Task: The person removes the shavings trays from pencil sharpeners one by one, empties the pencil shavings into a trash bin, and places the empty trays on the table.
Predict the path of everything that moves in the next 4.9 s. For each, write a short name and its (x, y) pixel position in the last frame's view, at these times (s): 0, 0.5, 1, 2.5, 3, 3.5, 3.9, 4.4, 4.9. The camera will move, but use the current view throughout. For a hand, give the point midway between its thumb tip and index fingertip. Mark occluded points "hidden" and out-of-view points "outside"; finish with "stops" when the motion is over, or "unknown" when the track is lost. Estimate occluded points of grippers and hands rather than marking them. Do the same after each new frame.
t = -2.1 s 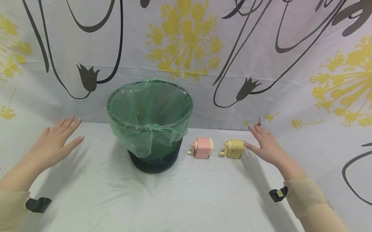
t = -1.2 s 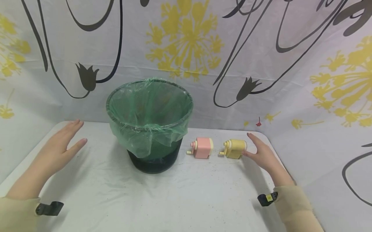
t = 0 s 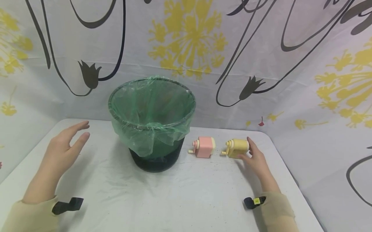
yellow hand-crank pencil sharpener: (237, 148) (237, 148) (236, 149) (235, 146) (233, 147) (228, 151) (218, 158) (208, 164) (195, 173)
left hand: (90, 127) (95, 129) (100, 128) (115, 149) (122, 156) (136, 161) (148, 166) (165, 172) (176, 176)
right hand: (247, 146) (247, 146) (246, 148) (244, 146) (244, 148) (238, 153) (229, 160) (218, 165) (206, 173)

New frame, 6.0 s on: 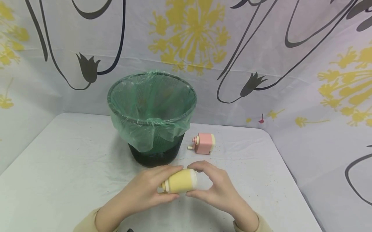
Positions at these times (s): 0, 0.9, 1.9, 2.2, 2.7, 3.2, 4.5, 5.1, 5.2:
yellow hand-crank pencil sharpener: (180, 181) (173, 181) (171, 184) stops
left hand: (185, 183) (176, 182) (174, 183) stops
right hand: (191, 181) (190, 181) (187, 189) stops

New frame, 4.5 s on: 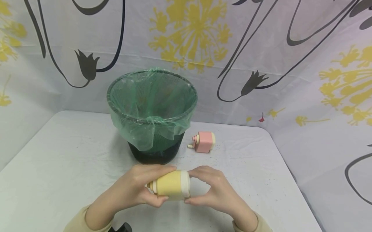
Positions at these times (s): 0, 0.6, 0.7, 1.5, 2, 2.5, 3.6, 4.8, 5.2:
yellow hand-crank pencil sharpener: (170, 184) (170, 184) (170, 184) (170, 183) (170, 183) (169, 184) (168, 183) (167, 182) (161, 178)
left hand: (173, 183) (173, 183) (173, 183) (173, 182) (172, 183) (172, 184) (172, 183) (170, 184) (165, 180)
right hand: (188, 189) (188, 188) (188, 188) (189, 188) (189, 188) (189, 188) (190, 188) (192, 187) (196, 184)

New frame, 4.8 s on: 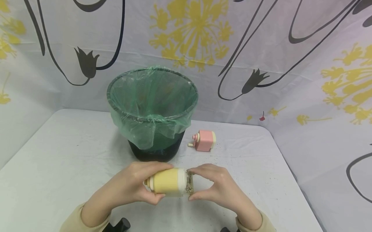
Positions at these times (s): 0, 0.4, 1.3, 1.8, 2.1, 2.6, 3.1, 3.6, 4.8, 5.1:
yellow hand-crank pencil sharpener: (167, 181) (161, 177) (154, 171) (158, 176) (160, 178) (162, 182) (161, 184) stops
translucent yellow shavings tray: (189, 182) (188, 180) (195, 171) (200, 168) (202, 167) (204, 165) stops
left hand: (170, 183) (165, 179) (158, 173) (161, 178) (163, 180) (165, 183) stops
right hand: (192, 186) (197, 183) (207, 174) (211, 171) (213, 170) (215, 169) unknown

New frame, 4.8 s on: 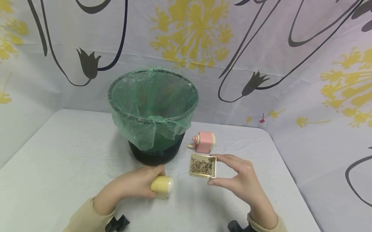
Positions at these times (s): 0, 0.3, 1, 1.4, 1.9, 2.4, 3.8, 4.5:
translucent yellow shavings tray: (203, 166) (203, 165) (208, 155) (211, 147) (213, 138) (213, 123) (200, 89) (191, 87)
left hand: (161, 187) (162, 186) (143, 164) (122, 142) (111, 117) (120, 112) (124, 112) (124, 112)
right hand: (214, 171) (214, 169) (219, 159) (221, 153) (224, 143) (225, 129) (209, 94) (200, 91)

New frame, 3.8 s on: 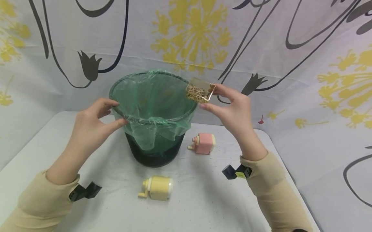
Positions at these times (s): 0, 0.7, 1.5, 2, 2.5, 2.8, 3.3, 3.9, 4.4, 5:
translucent yellow shavings tray: (200, 91) (191, 88) (188, 87) (187, 86) (186, 87) (185, 86) (184, 87) stops
right hand: (209, 96) (199, 93) (196, 88) (196, 88) (196, 87) (194, 87) (195, 86) (197, 86) (195, 85) (191, 86)

